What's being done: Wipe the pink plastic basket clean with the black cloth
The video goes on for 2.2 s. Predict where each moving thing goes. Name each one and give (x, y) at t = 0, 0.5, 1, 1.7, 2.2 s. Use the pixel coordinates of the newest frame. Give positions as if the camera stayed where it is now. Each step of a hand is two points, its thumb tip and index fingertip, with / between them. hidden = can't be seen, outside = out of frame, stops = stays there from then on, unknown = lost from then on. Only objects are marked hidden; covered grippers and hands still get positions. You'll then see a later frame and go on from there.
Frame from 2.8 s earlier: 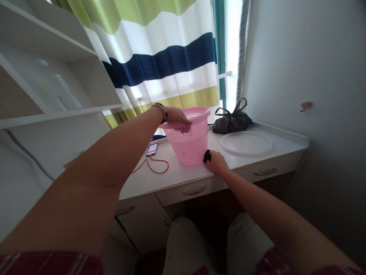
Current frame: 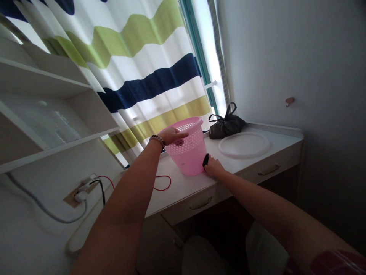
black cloth: (206, 160) (206, 161) (205, 160) (194, 138) hidden
left hand: (187, 135)/(182, 143) (187, 134)/(182, 143) (176, 128)/(169, 140) (187, 140)/(182, 145) (187, 138)/(183, 144)
right hand: (206, 166)/(209, 156) (208, 166)/(208, 159) (209, 168)/(209, 151) (194, 140)/(202, 126) unknown

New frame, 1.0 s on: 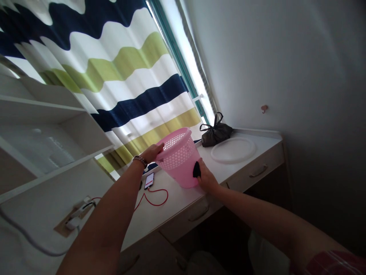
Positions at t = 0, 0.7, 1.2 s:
black cloth: (196, 170) (183, 150) hidden
left hand: (166, 144)/(160, 155) (176, 153)/(173, 158) (176, 151)/(174, 157)
right hand: (201, 177)/(199, 160) (184, 152)/(189, 138) unknown

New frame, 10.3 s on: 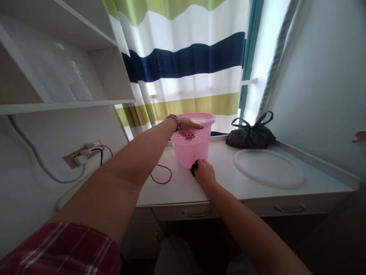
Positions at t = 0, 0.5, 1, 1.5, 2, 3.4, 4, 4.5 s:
pink plastic basket: hidden (193, 141) (199, 163) (197, 167) (201, 164) (205, 158) (207, 158) (209, 159)
black cloth: (194, 167) (200, 166) (204, 161) (206, 192) (212, 188) (202, 163) (206, 185) (207, 186)
right hand: (198, 168)/(199, 165) (204, 167)/(204, 164) (215, 157)/(213, 153) (214, 192)/(212, 189) (220, 190)/(219, 186) (210, 166)/(210, 163) (214, 188)/(213, 186) (210, 189)/(215, 184)

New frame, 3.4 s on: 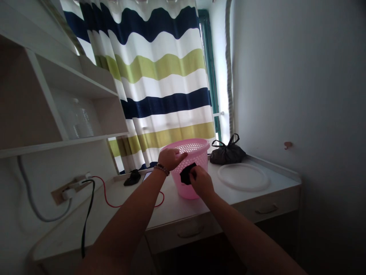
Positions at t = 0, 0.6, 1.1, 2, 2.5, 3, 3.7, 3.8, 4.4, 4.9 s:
black cloth: (187, 174) (195, 197) (196, 198) (195, 189) (187, 177) (194, 197) (186, 165) (187, 170) (192, 185) (190, 181)
right hand: (193, 175)/(193, 173) (201, 198)/(201, 197) (198, 200)/(202, 194) (200, 189)/(200, 187) (193, 177)/(193, 176) (199, 199)/(201, 195) (193, 164)/(194, 163) (193, 170)/(194, 169) (197, 184)/(198, 185) (195, 181)/(197, 180)

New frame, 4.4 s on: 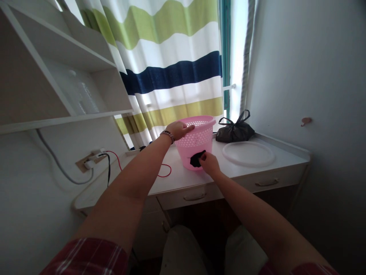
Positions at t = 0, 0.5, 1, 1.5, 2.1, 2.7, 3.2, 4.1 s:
black cloth: (196, 159) (195, 155) (199, 169) stops
right hand: (201, 159)/(202, 159) (200, 155)/(201, 155) (204, 170)/(205, 168) stops

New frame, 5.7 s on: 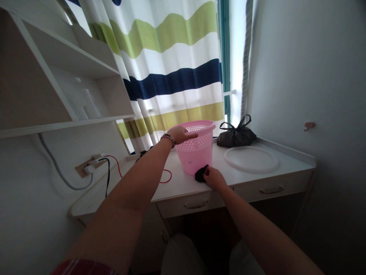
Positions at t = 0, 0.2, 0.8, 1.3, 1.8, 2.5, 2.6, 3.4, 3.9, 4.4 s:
black cloth: (201, 174) (201, 174) (200, 174) (200, 175) (194, 145) (198, 164) (197, 153) (196, 179) (191, 156) (199, 179)
right hand: (205, 175)/(207, 175) (205, 175)/(207, 175) (204, 175)/(207, 175) (204, 175)/(207, 175) (200, 146)/(201, 147) (204, 163)/(205, 164) (202, 153)/(204, 154) (201, 178)/(202, 177) (199, 156)/(200, 155) (204, 179)/(204, 176)

